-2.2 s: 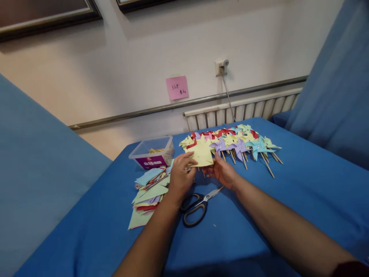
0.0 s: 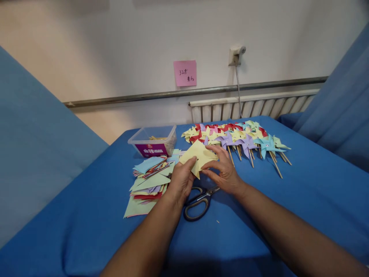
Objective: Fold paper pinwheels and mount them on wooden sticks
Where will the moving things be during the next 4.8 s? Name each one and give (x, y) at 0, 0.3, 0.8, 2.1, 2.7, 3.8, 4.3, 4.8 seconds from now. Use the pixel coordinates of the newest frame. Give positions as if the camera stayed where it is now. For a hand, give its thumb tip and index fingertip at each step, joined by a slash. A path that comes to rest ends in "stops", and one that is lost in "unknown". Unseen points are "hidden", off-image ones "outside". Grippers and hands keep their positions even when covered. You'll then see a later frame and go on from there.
yellow paper pinwheel sheet: (198, 158) (200, 159) (204, 159) (205, 158) (210, 173) (208, 162) (207, 163) (197, 159)
left hand: (199, 156)/(198, 149) (203, 158)/(203, 154) (208, 163)/(207, 156) (209, 160)/(207, 155) (209, 176)/(211, 171) (209, 164)/(209, 161) (208, 165)/(208, 162) (200, 160)/(200, 154)
right hand: (204, 171)/(202, 169) (207, 166)/(207, 169) (212, 161)/(213, 164) (212, 161)/(213, 165) (211, 167)/(210, 156) (210, 160)/(213, 156) (211, 161)/(213, 153) (205, 175)/(200, 169)

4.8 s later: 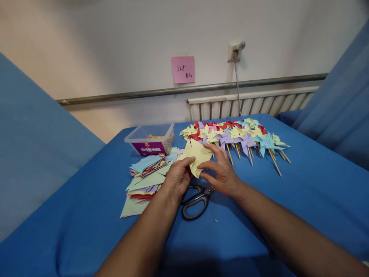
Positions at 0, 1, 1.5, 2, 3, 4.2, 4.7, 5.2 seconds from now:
yellow paper pinwheel sheet: (195, 158) (202, 158) (203, 159) (204, 159) (205, 160) (210, 176) (211, 161) (212, 161)
left hand: (198, 159)/(198, 152) (206, 162)/(203, 158) (207, 163)/(205, 158) (208, 163)/(206, 158) (210, 164)/(207, 160) (210, 180)/(211, 178) (211, 164)/(208, 164) (212, 163)/(206, 166)
right hand: (203, 174)/(198, 168) (208, 164)/(209, 166) (208, 164)/(211, 168) (210, 164)/(212, 167) (210, 165)/(212, 168) (208, 175)/(206, 166) (211, 156)/(212, 154) (211, 156)/(213, 154)

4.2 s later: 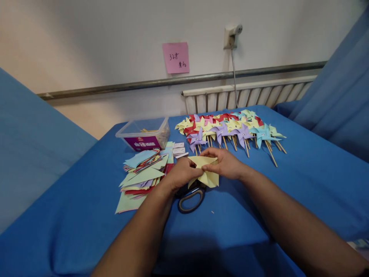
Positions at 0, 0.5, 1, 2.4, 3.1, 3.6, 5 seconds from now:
yellow paper pinwheel sheet: (205, 170) (206, 155) (207, 155) (203, 155) (193, 152) (196, 151) (199, 152)
left hand: (205, 174)/(206, 172) (205, 157)/(203, 158) (207, 157)/(200, 160) (203, 157)/(202, 156) (193, 152)/(193, 147) (197, 154)/(196, 152) (201, 155)/(200, 152)
right hand: (203, 168)/(200, 160) (205, 150)/(207, 147) (205, 149)/(208, 147) (202, 153)/(206, 150) (206, 163)/(197, 154) (202, 157)/(202, 158) (205, 156)/(205, 159)

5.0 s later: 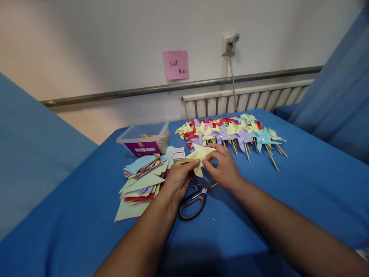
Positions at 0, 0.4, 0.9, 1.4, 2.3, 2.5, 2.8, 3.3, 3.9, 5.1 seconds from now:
yellow paper pinwheel sheet: (200, 158) (200, 158) (197, 161) (205, 174) (204, 158) (204, 159) (203, 159) (199, 160) (192, 156) (199, 159)
left hand: (202, 161)/(200, 157) (202, 162)/(200, 160) (200, 162)/(200, 162) (204, 178)/(207, 173) (204, 162)/(202, 158) (204, 162)/(202, 158) (204, 163)/(203, 158) (201, 161)/(199, 156) (192, 158)/(191, 152) (202, 161)/(201, 156)
right hand: (205, 161)/(206, 164) (206, 161)/(207, 164) (210, 152)/(211, 151) (202, 173)/(201, 161) (205, 155)/(210, 151) (204, 156)/(208, 152) (203, 157)/(208, 153) (207, 153)/(209, 150) (208, 163)/(204, 154) (205, 160)/(207, 163)

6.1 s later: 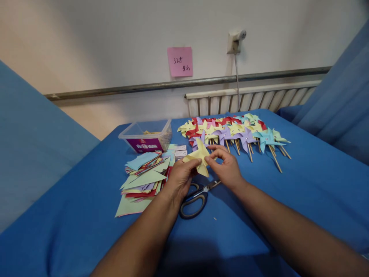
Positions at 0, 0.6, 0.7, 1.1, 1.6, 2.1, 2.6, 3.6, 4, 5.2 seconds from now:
yellow paper pinwheel sheet: (202, 157) (203, 157) (203, 157) (202, 157) (202, 157) (203, 157) (202, 156) (204, 162) (204, 163) (172, 142)
left hand: (204, 161)/(202, 157) (205, 161)/(203, 155) (204, 160)/(202, 155) (204, 160)/(203, 155) (205, 160)/(203, 156) (205, 160)/(203, 155) (203, 159)/(202, 155) (204, 164)/(201, 163) (205, 164)/(200, 163) (173, 145)/(167, 144)
right hand: (207, 158)/(210, 160) (207, 155)/(209, 152) (209, 153)/(213, 149) (207, 159)/(208, 161) (207, 158)/(208, 162) (207, 158)/(208, 161) (208, 155)/(213, 148) (204, 163)/(206, 153) (204, 162)/(206, 151) (203, 167)/(200, 166)

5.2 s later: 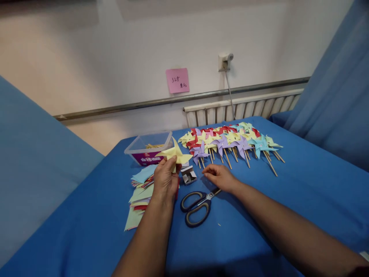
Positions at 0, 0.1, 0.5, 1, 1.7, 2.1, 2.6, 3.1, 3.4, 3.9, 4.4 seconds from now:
yellow paper pinwheel sheet: (176, 155) (175, 154) (173, 154) (178, 157) (182, 159) (180, 160) (180, 159) (181, 158) (179, 157) (179, 156) (197, 162)
small box of thumbtacks: (189, 175) (189, 175) (187, 175) (190, 179) (190, 180) (188, 179) (192, 174) (189, 183) (187, 181) (187, 181) hidden
left hand: (178, 157)/(172, 157) (176, 156)/(170, 156) (175, 157)/(169, 157) (179, 159)/(174, 160) (182, 162)/(178, 162) (181, 161)/(177, 161) (182, 160)/(178, 160) (183, 160)/(178, 161) (180, 158)/(175, 159) (180, 157)/(176, 158) (196, 162)/(192, 162)
right hand: (205, 175)/(202, 174) (205, 174)/(202, 173) (190, 178)/(193, 171) (198, 174)/(197, 171) (193, 180)/(193, 179) (191, 175)/(192, 176) (196, 171)/(196, 173) (195, 175)/(194, 178) (195, 177)/(194, 180) (195, 177)/(196, 180) (214, 174)/(213, 174)

